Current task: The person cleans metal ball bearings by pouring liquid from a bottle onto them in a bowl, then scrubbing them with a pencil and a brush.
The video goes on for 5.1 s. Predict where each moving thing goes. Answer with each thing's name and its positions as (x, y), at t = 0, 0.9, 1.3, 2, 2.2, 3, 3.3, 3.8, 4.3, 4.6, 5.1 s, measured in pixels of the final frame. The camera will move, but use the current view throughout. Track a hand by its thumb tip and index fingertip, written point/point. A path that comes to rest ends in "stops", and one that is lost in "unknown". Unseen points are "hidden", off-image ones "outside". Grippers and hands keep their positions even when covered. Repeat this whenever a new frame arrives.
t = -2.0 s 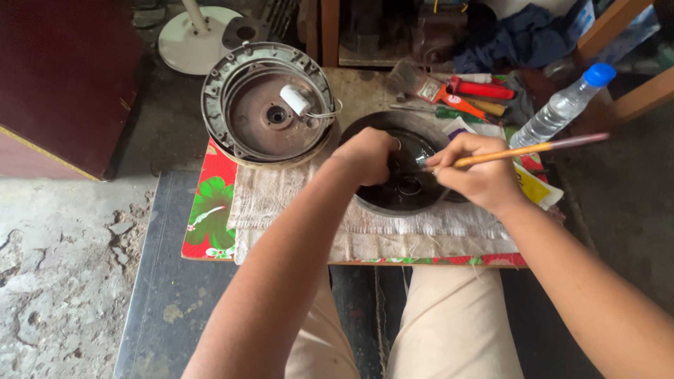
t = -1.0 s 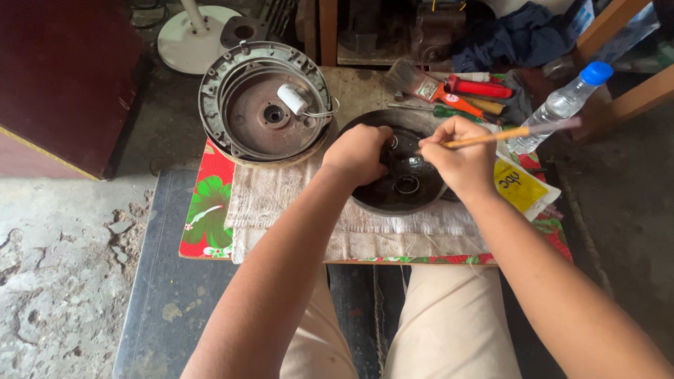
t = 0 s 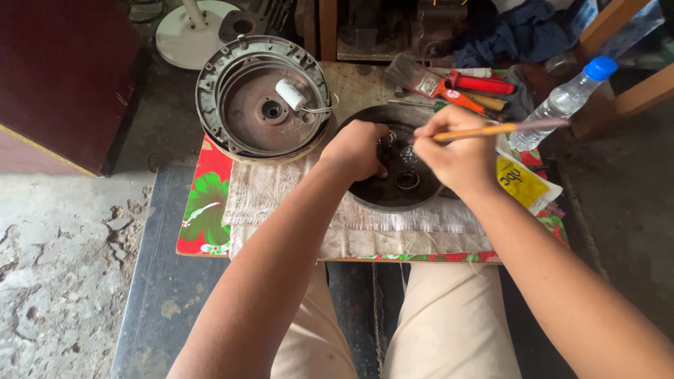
thin wooden pencil-like brush: (490, 131) (476, 129) (467, 100) (458, 97) (473, 102) (468, 108) (475, 107) (472, 111) (476, 104) (484, 112) (477, 111)
left hand: (380, 177)/(387, 140) (374, 173)/(389, 149) (374, 176)/(385, 156) (381, 179)/(381, 158) (379, 179)/(378, 155) (384, 179)/(371, 156) (384, 178)/(372, 155) (384, 177)/(373, 155) (385, 181)/(379, 153) stops
right hand: (415, 145)/(423, 143) (413, 147)/(423, 144) (405, 141)/(417, 139) (401, 141)/(414, 138) (407, 136)/(419, 134) (404, 140)/(418, 136) (404, 140)/(418, 138) (406, 136)/(420, 135) (415, 131)/(429, 132) (408, 138)/(422, 137) (406, 142)/(420, 139)

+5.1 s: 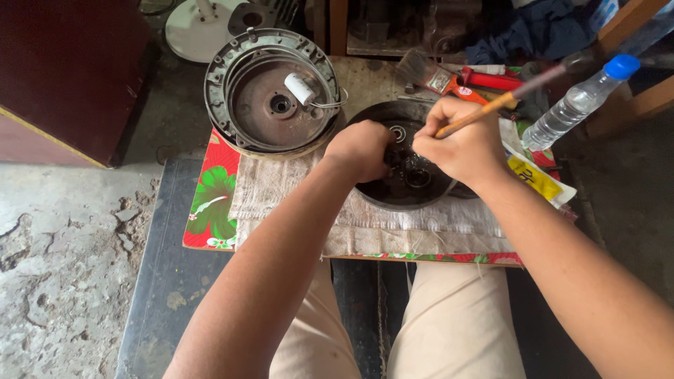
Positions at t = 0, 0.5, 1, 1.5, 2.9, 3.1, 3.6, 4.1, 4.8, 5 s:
thin wooden pencil-like brush: (491, 107) (504, 117) (477, 105) (479, 111) (484, 121) (505, 124) (490, 144) (509, 136) (506, 139) (500, 154)
right hand: (416, 139)/(430, 137) (429, 137)/(442, 137) (417, 144)/(432, 142) (425, 141)/(438, 138) (417, 148)/(430, 146) (422, 142)/(434, 139) (422, 145)/(436, 147) (430, 142)/(445, 142) (427, 149)/(441, 150) (426, 154)/(440, 154)

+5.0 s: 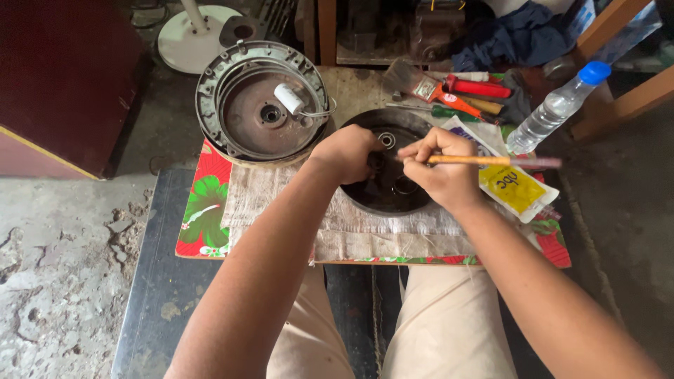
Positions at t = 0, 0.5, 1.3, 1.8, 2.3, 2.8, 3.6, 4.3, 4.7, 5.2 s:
thin wooden pencil-like brush: (479, 160) (487, 156) (474, 154) (476, 157) (479, 147) (488, 146) (482, 150) (484, 141) (481, 155) (488, 153)
left hand: (369, 175)/(383, 152) (370, 181)/(381, 159) (359, 177)/(377, 147) (361, 181)/(379, 156) (365, 181)/(376, 152) (376, 179)/(375, 150) (374, 178)/(377, 151) (367, 174)/(377, 147) (388, 175)/(373, 161) (367, 151)/(382, 142)
right hand: (410, 160)/(423, 161) (418, 154)/(433, 155) (404, 157)/(417, 158) (406, 157)/(419, 158) (411, 148)/(425, 148) (418, 140)/(432, 143) (415, 145)/(428, 147) (412, 151)/(425, 153) (419, 147)/(432, 150) (422, 151)/(434, 152)

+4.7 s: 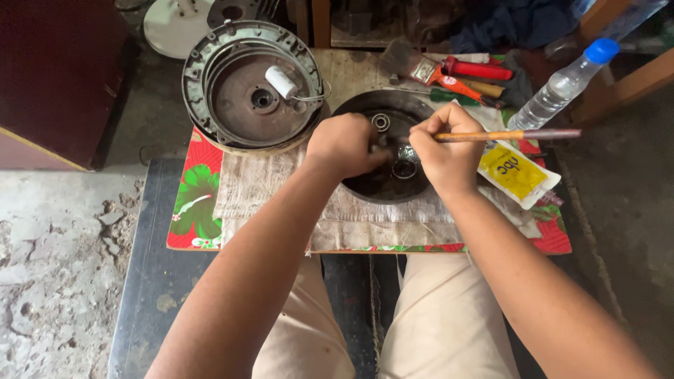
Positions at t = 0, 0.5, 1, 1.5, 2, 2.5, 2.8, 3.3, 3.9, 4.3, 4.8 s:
thin wooden pencil-like brush: (484, 136) (491, 134) (492, 143) (489, 143) (482, 111) (496, 114) (494, 112) (486, 110) (486, 118) (483, 55) (371, 80)
small metal ball bearing: (377, 146) (374, 131) (375, 134) (376, 137) (378, 141) (376, 136) (372, 143) stops
left hand: (386, 159)/(371, 144) (364, 134)/(380, 124) (375, 159)/(376, 152) (372, 165)/(384, 152) (377, 157)/(381, 121) (368, 148)/(380, 129) (367, 149)/(378, 136) (358, 161)/(380, 133) (361, 162)/(375, 127) (371, 154)/(375, 125) (362, 150)/(371, 126)
right hand: (418, 129)/(432, 132) (422, 133)/(434, 134) (427, 128)/(440, 130) (426, 129)/(437, 130) (418, 128)/(431, 127) (415, 118)/(431, 119) (409, 126)/(423, 128) (405, 131)/(419, 128) (406, 129)/(420, 131) (454, 50)/(462, 56) (448, 80)/(444, 63)

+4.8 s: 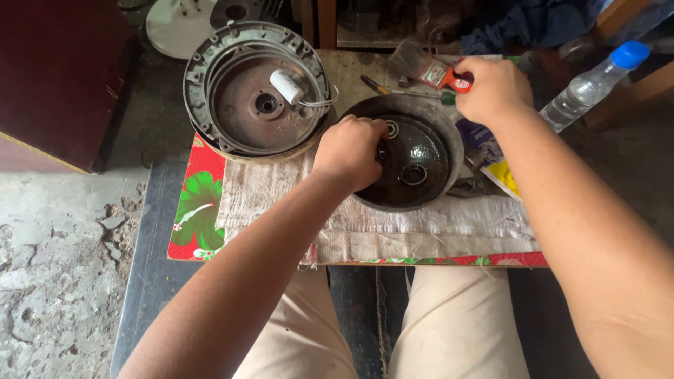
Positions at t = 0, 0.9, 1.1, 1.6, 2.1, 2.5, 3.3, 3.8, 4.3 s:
wide paintbrush with orange handle: (444, 77) (432, 113) (434, 108) (434, 117) (452, 129) (447, 126) (450, 130) (465, 118) (435, 135)
small metal ball bearing: (380, 154) (377, 148) (376, 151) (379, 160) (381, 165) (383, 168) (384, 168) (382, 162) hidden
left hand: (373, 162)/(382, 138) (371, 162)/(373, 140) (376, 158)/(377, 131) (373, 172)/(374, 153) (381, 174)/(372, 141) (374, 172)/(376, 121) (375, 172)/(378, 125) (373, 166)/(375, 122) (370, 170)/(384, 116)
right hand: (461, 90)/(457, 72) (436, 98)/(446, 72) (414, 107)/(418, 104) (431, 112)/(434, 103) (453, 117)/(465, 109) (445, 112)/(457, 101) (444, 121)/(459, 115) (456, 108)/(472, 103) (436, 121)/(448, 111)

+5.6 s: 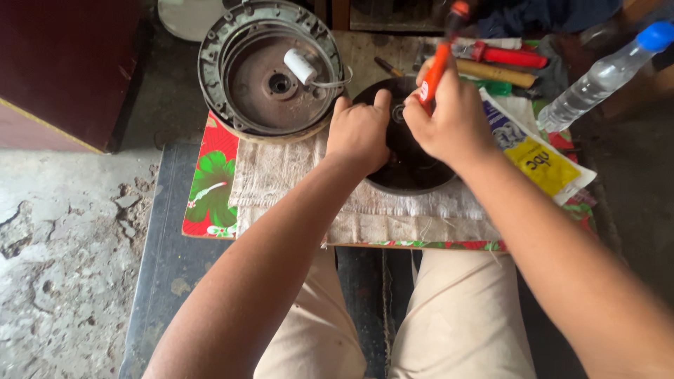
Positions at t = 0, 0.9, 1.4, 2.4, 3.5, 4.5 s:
wide paintbrush with orange handle: (430, 84) (410, 93) (429, 85) (436, 75) (420, 79) (458, 63)
left hand: (387, 155)/(380, 108) (384, 153)/(376, 109) (382, 150)/(376, 105) (396, 156)/(390, 111) (397, 161)/(378, 134) (397, 159)/(381, 134)
right hand: (411, 96)/(425, 72) (399, 108)/(409, 89) (410, 88)/(425, 70) (411, 86)/(425, 73) (401, 86)/(414, 74) (440, 64)/(455, 53)

